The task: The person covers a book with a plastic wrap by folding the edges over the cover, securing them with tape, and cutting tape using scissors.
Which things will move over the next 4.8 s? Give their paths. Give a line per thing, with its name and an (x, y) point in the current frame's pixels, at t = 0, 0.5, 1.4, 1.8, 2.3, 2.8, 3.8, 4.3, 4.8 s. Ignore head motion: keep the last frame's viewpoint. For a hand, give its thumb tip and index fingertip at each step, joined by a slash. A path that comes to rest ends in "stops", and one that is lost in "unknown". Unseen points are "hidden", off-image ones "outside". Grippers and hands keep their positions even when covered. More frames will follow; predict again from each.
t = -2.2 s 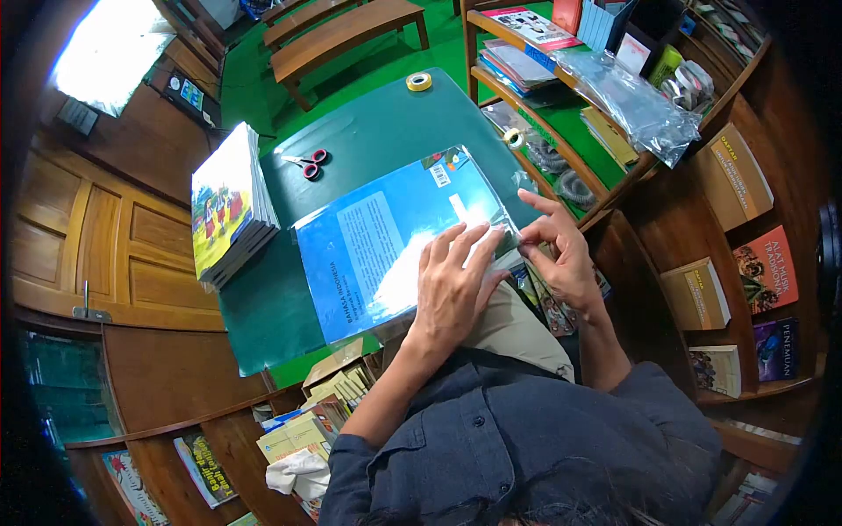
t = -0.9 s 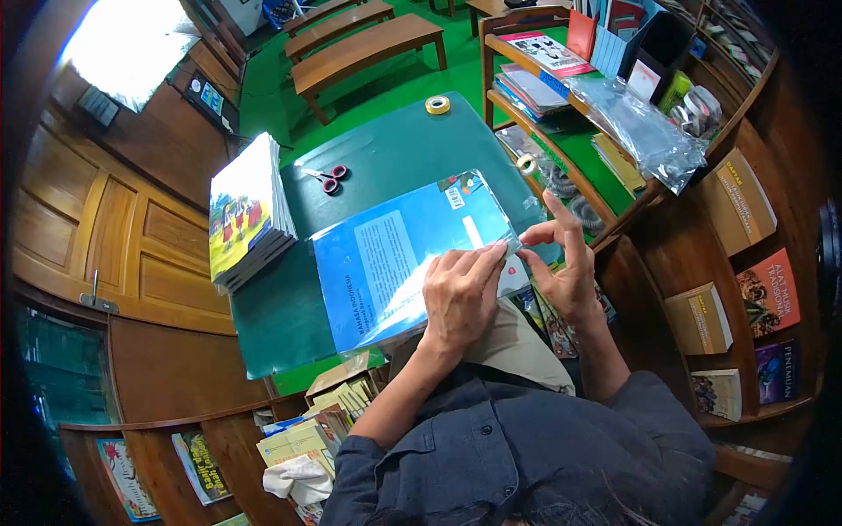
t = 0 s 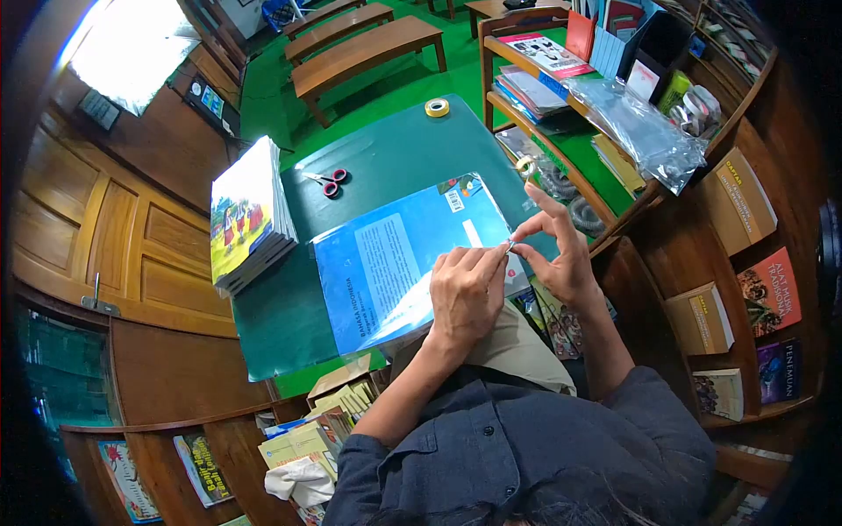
right hand: (520, 247)/(528, 188) (517, 253)/(515, 187) (512, 241)/(512, 183) (516, 239)/(516, 190) (527, 263)/(516, 233) (527, 266)/(512, 246) (534, 261)/(520, 241) (523, 267)/(507, 247) (520, 272)/(503, 251)

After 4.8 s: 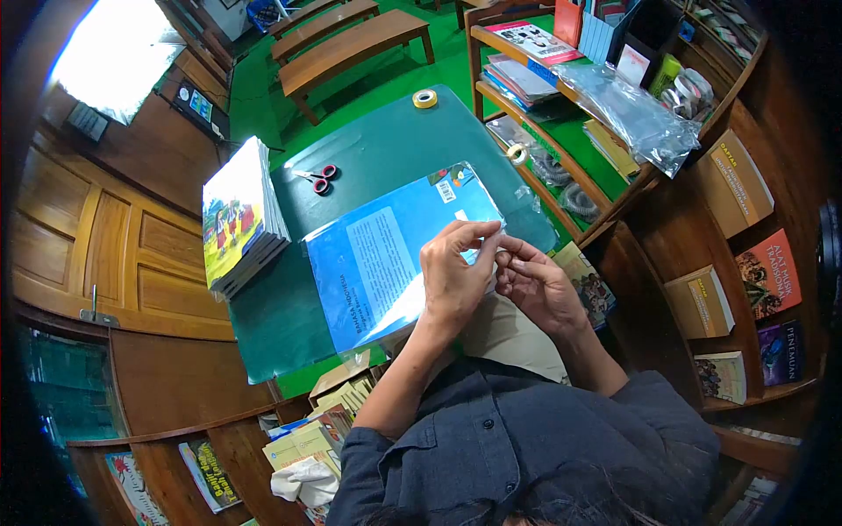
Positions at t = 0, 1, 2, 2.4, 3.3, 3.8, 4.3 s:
left hand: (495, 241)/(497, 227) (483, 238)/(490, 220) (518, 272)/(526, 247) (518, 277)/(525, 250) (514, 286)/(515, 255) (499, 286)/(501, 260) (497, 285)/(498, 265)
right hand: (514, 261)/(496, 240) (506, 270)/(492, 235) (550, 250)/(546, 227) (537, 254)/(531, 232) (503, 275)/(494, 235) (495, 284)/(489, 241) (498, 289)/(488, 250)

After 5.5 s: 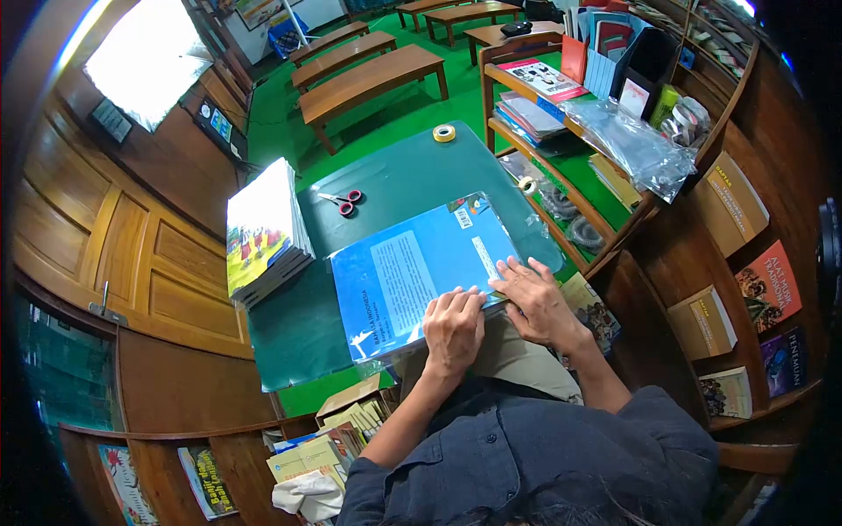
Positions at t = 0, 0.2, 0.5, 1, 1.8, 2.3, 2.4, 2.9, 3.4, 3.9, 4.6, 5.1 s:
left hand: (480, 308)/(481, 297) (480, 309)/(480, 296) (474, 314)/(478, 297) (425, 338)/(427, 322) (420, 337)/(425, 324) (409, 336)/(414, 324) (408, 335)/(413, 324) (409, 338)/(413, 324) (395, 347)/(399, 326) (396, 350)/(399, 329) (383, 355)/(367, 323) (366, 361)/(345, 328)
right hand: (511, 304)/(493, 281) (501, 303)/(486, 282) (499, 303)/(485, 282) (499, 305)/(484, 284) (483, 308)/(464, 290) (481, 313)/(464, 292) (481, 314)/(464, 293) (466, 315)/(446, 297) (465, 315)/(446, 299) (455, 325)/(430, 306) (441, 329)/(420, 311) (444, 329)/(420, 310)

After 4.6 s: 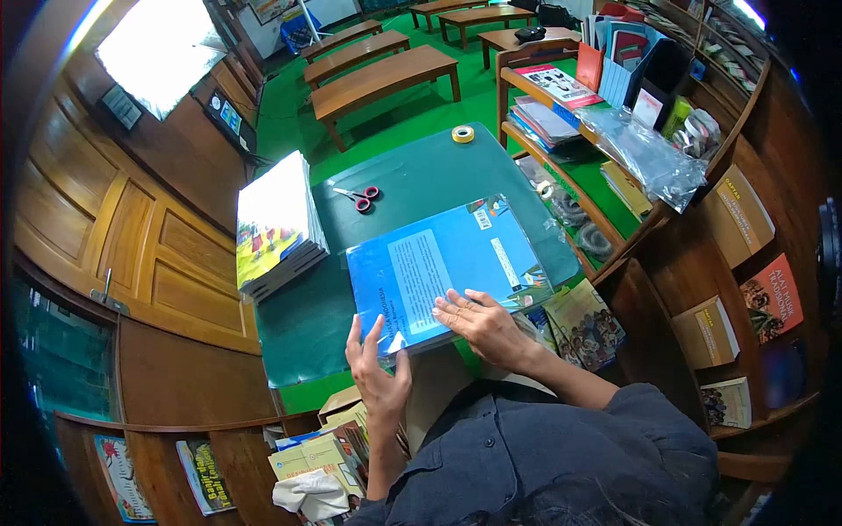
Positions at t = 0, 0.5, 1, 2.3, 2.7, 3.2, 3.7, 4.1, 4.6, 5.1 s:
left hand: (398, 354)/(384, 320) (381, 359)/(361, 325) (386, 359)/(364, 328) (378, 355)/(373, 334) (389, 353)/(385, 333) (392, 348)/(395, 336) (391, 349)/(395, 335) (394, 349)/(398, 334) (391, 347)/(394, 333) (388, 351)/(390, 332)

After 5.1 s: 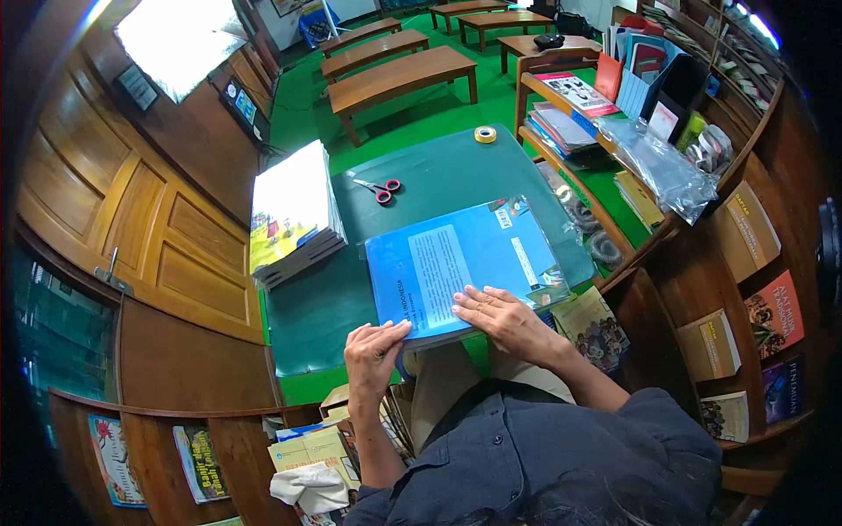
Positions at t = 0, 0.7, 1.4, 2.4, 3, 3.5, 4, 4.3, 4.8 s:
right hand: (478, 327)/(457, 307) (495, 316)/(474, 296) (501, 316)/(483, 294) (504, 321)/(492, 294) (490, 316)/(485, 296) (495, 318)/(489, 299) (459, 334)/(451, 313) (442, 334)/(434, 317) (488, 319)/(479, 306)

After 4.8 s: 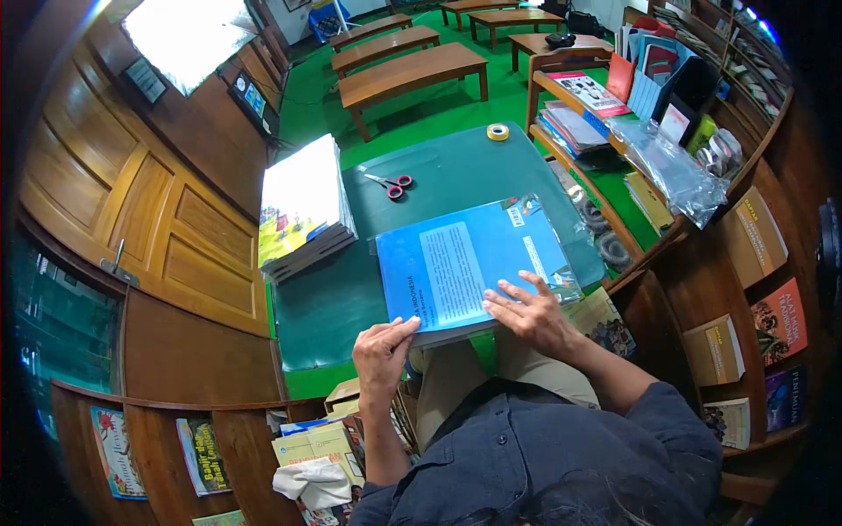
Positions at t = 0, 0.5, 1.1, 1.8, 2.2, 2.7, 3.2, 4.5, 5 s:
right hand: (499, 318)/(490, 304) (504, 317)/(495, 305) (488, 322)/(490, 320) (533, 310)/(532, 307) (551, 304)/(550, 301) (547, 305)/(545, 297) (533, 309)/(528, 301) (440, 328)/(439, 329) (480, 324)/(482, 323)

